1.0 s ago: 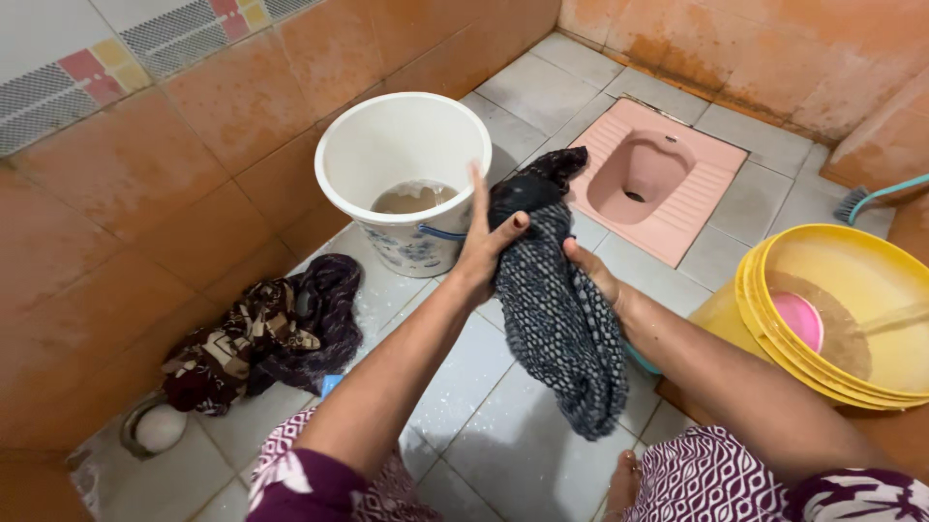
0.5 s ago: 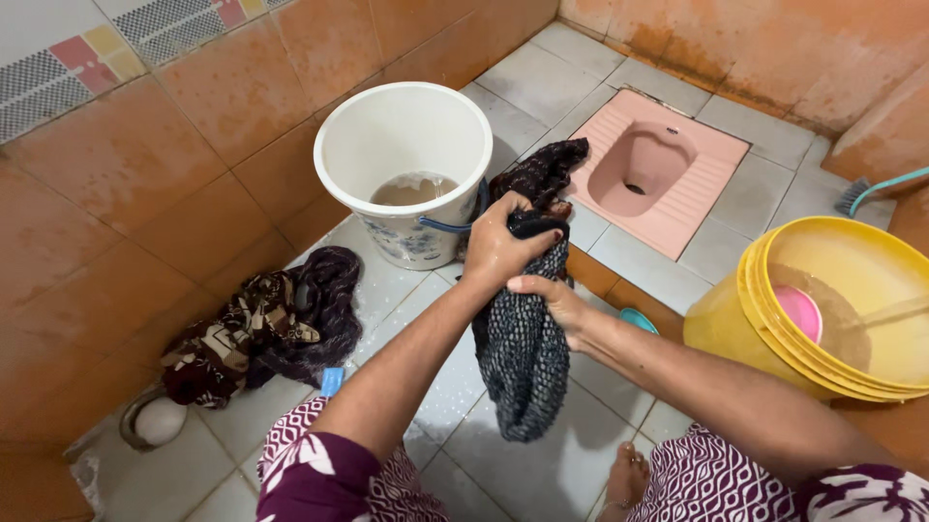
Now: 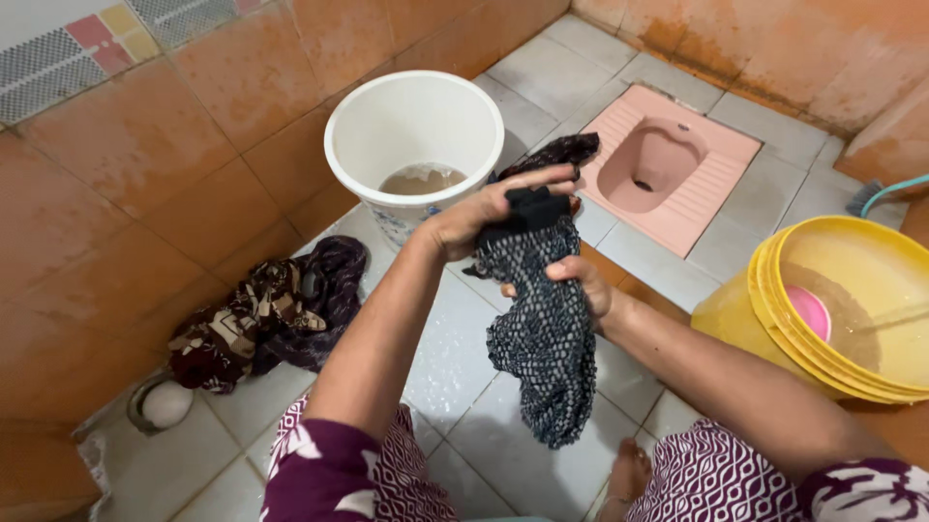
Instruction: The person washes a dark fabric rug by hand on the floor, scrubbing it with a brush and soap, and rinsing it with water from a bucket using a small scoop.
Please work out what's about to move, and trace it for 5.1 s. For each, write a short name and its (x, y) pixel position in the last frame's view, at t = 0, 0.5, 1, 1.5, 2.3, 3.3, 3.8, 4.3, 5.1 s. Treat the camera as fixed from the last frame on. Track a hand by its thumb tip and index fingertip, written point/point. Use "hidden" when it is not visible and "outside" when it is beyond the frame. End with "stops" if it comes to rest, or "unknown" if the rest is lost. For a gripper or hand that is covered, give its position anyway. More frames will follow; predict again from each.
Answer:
dark speckled knit cloth: (541, 312) (548, 300) (539, 283) (564, 212) (492, 349) (537, 247) (511, 299) (529, 301) (531, 209)
left hand: (507, 212)/(565, 190) (551, 231)/(538, 223) (544, 220)/(527, 207) (564, 203)/(508, 142) (512, 346)/(481, 324) (551, 271)/(568, 276) (544, 300)/(530, 284) (501, 284)/(499, 305) (472, 256)/(473, 258)
right hand: (555, 276)/(506, 273) (514, 282)/(515, 263) (492, 263)/(520, 227) (552, 197)/(557, 193) (502, 373)/(487, 382) (541, 347)/(512, 343) (506, 354)/(513, 327) (533, 302)/(533, 305) (515, 215)/(539, 187)

